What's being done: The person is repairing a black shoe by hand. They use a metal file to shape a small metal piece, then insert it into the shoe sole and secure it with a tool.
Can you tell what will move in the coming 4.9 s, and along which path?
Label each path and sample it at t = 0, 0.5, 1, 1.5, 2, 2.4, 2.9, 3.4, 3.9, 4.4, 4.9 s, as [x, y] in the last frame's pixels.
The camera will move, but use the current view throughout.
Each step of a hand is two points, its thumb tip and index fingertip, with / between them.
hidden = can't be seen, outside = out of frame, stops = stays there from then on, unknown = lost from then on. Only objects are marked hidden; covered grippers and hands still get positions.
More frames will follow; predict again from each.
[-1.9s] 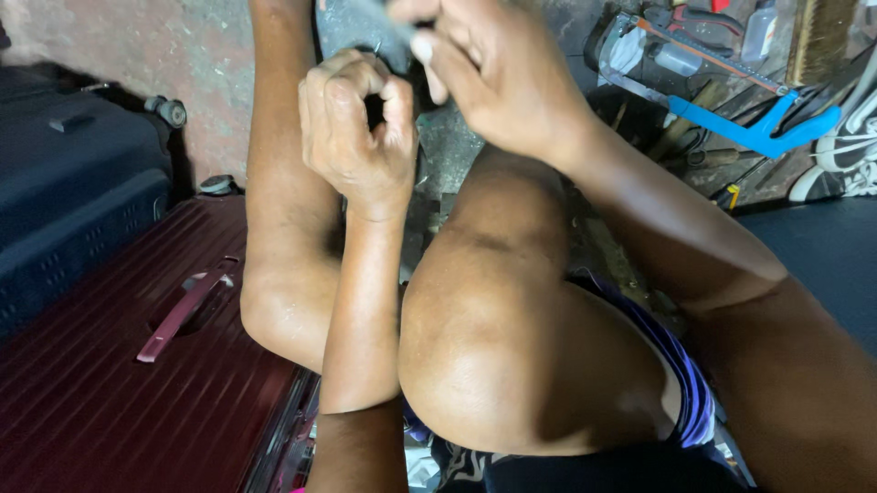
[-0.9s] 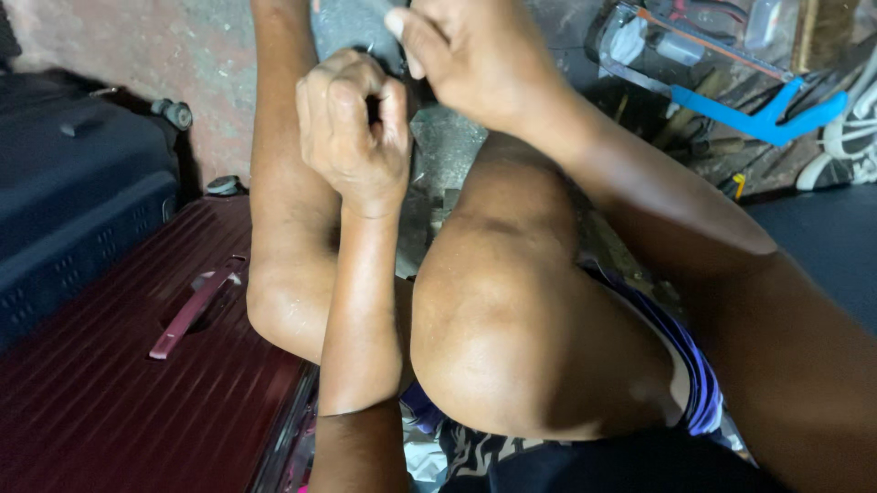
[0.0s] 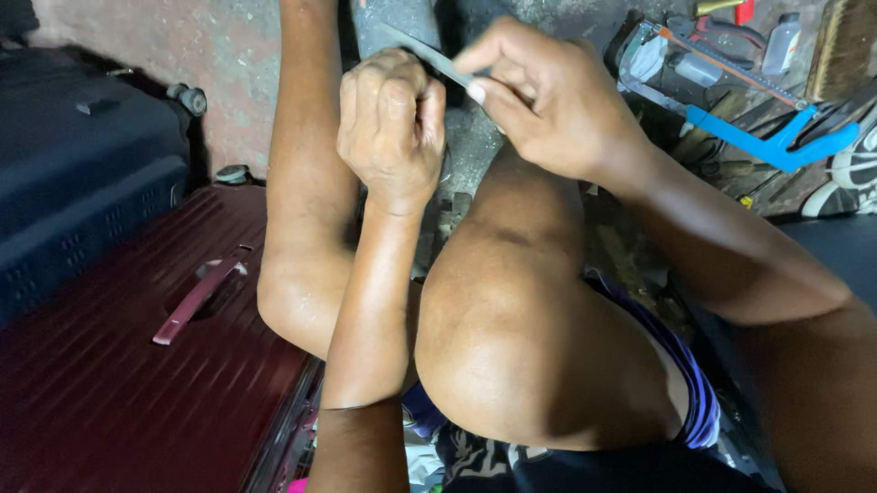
flat metal file: [438, 60] [439, 8] [406, 10] [401, 20] [405, 31] [400, 38] [416, 36] [405, 47] [392, 48] [407, 28] [404, 59]
small metal pin piece: hidden hidden [416, 44] [410, 46] [391, 54] [390, 56] [384, 44] [390, 58] [392, 66] [389, 60] [387, 68]
left hand: [424, 66]/[418, 75] [434, 60]/[426, 69] [424, 53]/[423, 64] [415, 54]/[402, 55] [391, 59]/[367, 63] [387, 64]/[360, 49] [387, 55]/[368, 66] [394, 69]/[373, 79] [392, 72]/[369, 87] [388, 76]/[366, 90] [386, 68]/[364, 89]
right hand: [468, 87]/[457, 68] [462, 17]/outside [426, 39]/[419, 24] [432, 44]/[420, 34] [417, 51]/[414, 34] [414, 51]/[404, 33] [460, 55]/[447, 25] [451, 70]/[424, 42] [445, 76]/[420, 49] [437, 58]/[420, 28] [438, 82]/[422, 49]

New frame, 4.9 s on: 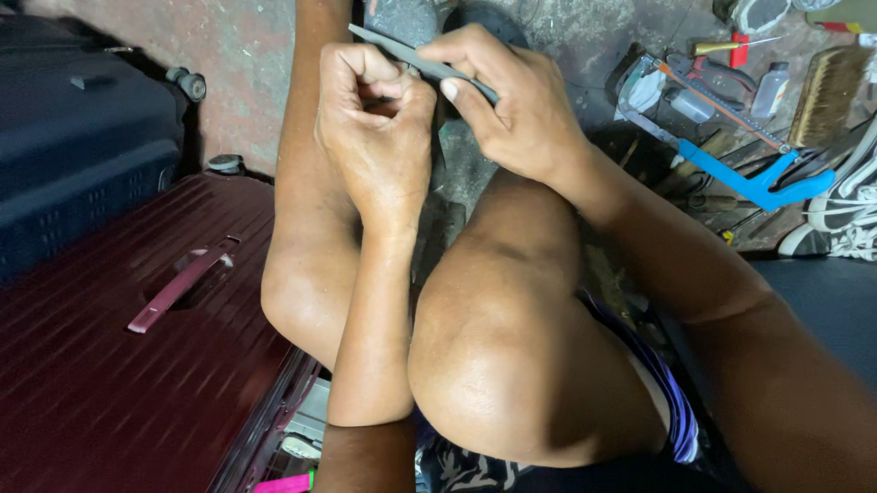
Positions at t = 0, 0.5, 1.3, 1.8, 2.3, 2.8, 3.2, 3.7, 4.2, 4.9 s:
flat metal file: [425, 63] [446, 18] [475, 85] [427, 55] [440, 65] [437, 44] [405, 46] [421, 57] [437, 28] [411, 44]
small metal pin piece: [410, 70] [411, 62] [416, 63] [404, 58] [402, 59] [410, 52] [405, 61] [413, 66] [410, 61] [412, 68]
left hand: [408, 70]/[385, 88] [403, 73]/[385, 84] [412, 65]/[383, 74] [410, 67]/[374, 77] [397, 61]/[379, 78] [402, 62]/[376, 81] [407, 72]/[389, 87] [414, 74]/[403, 91] [412, 72]/[402, 92] [412, 74]/[391, 92]
right hand: [456, 89]/[444, 56] [465, 55]/[456, 15] [509, 112]/[494, 71] [461, 81]/[441, 46] [467, 85]/[444, 49] [476, 74]/[459, 32] [456, 82]/[428, 51] [446, 78]/[419, 43] [436, 51]/[432, 25] [438, 67]/[433, 58]

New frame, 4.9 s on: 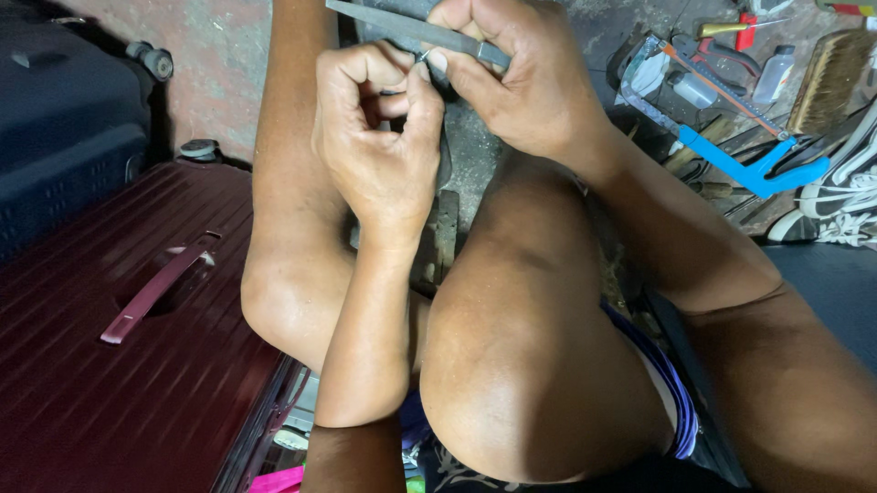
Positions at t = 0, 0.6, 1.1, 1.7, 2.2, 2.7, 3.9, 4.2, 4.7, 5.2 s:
flat metal file: [418, 30] [452, 34] [439, 52] [448, 68] [474, 78] [438, 54] [452, 62] [432, 47] [444, 57] [456, 67]
left hand: [421, 66]/[398, 88] [421, 69]/[398, 95] [431, 75]/[409, 105] [426, 67]/[398, 99] [427, 63]/[406, 99] [425, 66]/[402, 107] [428, 72]/[400, 102] [431, 64]/[401, 104] [428, 71]/[400, 97] [428, 68]/[409, 100]
right hand: [448, 56]/[443, 47] [477, 49]/[474, 17] [474, 72]/[462, 44] [484, 91]/[466, 63] [505, 103]/[486, 71] [486, 77]/[475, 59] [498, 99]/[484, 76] [467, 71]/[458, 56] [471, 25]/[477, 62] [481, 84]/[466, 63]

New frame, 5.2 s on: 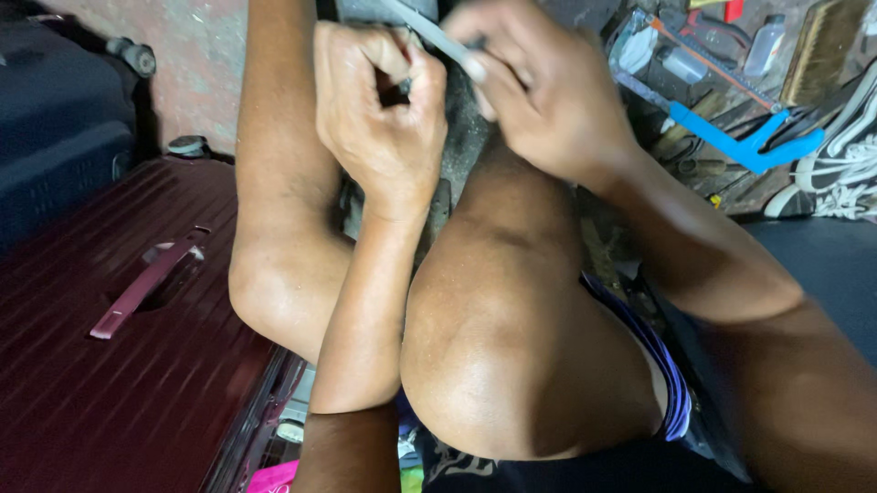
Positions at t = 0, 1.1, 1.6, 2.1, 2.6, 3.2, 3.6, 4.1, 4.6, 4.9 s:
flat metal file: [440, 38] [426, 38] [442, 46] [433, 42] [447, 54] [397, 22] [433, 47] [421, 30] stops
small metal pin piece: [410, 30] [395, 33] [405, 32] [403, 37] [398, 36] [396, 39] [387, 32] [403, 36] stops
left hand: [410, 39]/[392, 73] [401, 40]/[381, 66] [405, 37]/[386, 65] [405, 43]/[391, 65] [406, 52]/[396, 74] [407, 40]/[393, 63] [392, 43]/[374, 74] [404, 53]/[391, 70] [406, 48]/[385, 67] [409, 48]/[388, 67]
right hand: [466, 55]/[450, 34] [468, 61]/[459, 48] [463, 53]/[453, 34] [456, 53]/[436, 32] [485, 71]/[477, 63] [432, 27]/[418, 17] [465, 64]/[452, 46] [450, 36]/[444, 30] [453, 45]/[456, 38] [449, 49]/[451, 39]

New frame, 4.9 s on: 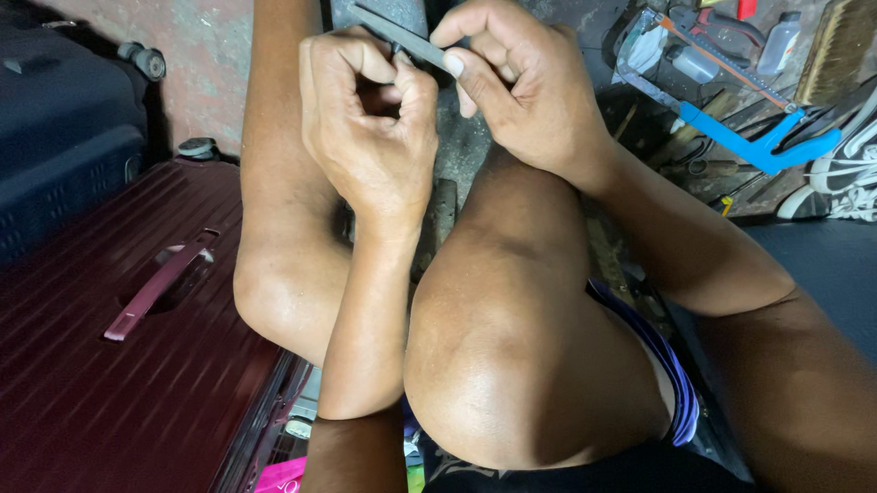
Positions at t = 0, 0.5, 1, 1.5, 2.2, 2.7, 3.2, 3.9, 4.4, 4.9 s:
flat metal file: [415, 44] [441, 60] [436, 63] [508, 27] [526, 416] [602, 461] outside outside [638, 304] [529, 102]
small metal pin piece: [396, 49] [404, 48] [399, 51] [396, 60] [497, 435] [562, 486] outside outside [428, 268] [418, 57]
left hand: [407, 58]/[385, 78] [407, 58]/[385, 96] [401, 59]/[385, 92] [402, 74]/[377, 91] [465, 458]/[451, 401] outside outside outside [420, 276]/[386, 282] [425, 72]/[401, 73]
right hand: [448, 58]/[450, 48] [473, 70]/[470, 58] [470, 71]/[460, 65] [502, 55]/[511, 62] [531, 447]/[528, 412] [598, 487]/[588, 461] outside outside [672, 331]/[668, 302] [546, 129]/[547, 89]

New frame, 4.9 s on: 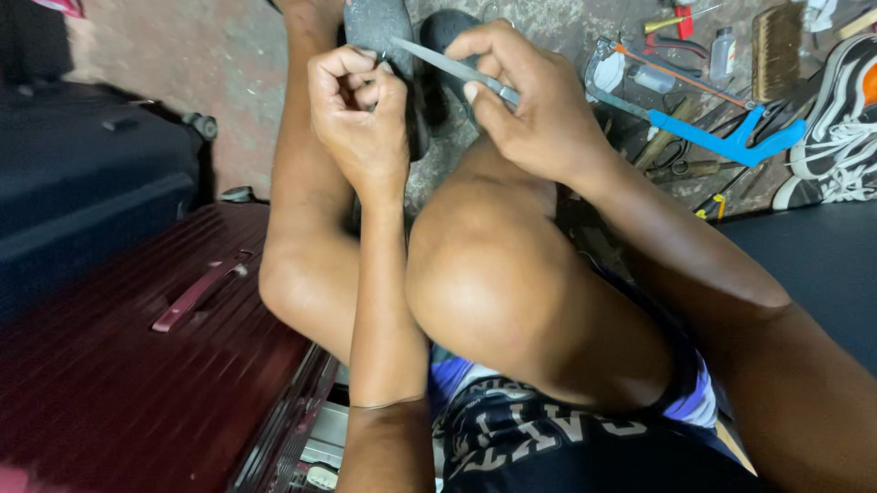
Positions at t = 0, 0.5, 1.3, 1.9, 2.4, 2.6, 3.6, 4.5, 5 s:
flat metal file: [455, 68] [424, 41] [424, 54] [396, 28] [423, 50] [393, 3] [585, 55] [613, 295] [520, 297]
small metal pin piece: [380, 58] [384, 38] [388, 45] [387, 40] [391, 46] [389, 36] [400, 77] [413, 307] [483, 357]
left hand: [388, 71]/[367, 68] [391, 50]/[372, 54] [392, 46]/[365, 57] [393, 48]/[376, 60] [387, 52]/[374, 61] [386, 51]/[373, 62] [397, 86]/[399, 79] [408, 320]/[369, 291] [489, 355]/[463, 394]
right hand: [476, 90]/[464, 54] [449, 64]/[427, 33] [454, 81]/[433, 47] [433, 64]/[417, 40] [428, 64]/[409, 35] [431, 45]/[411, 22] [583, 92]/[586, 52] [575, 328]/[568, 302] [500, 348]/[492, 338]

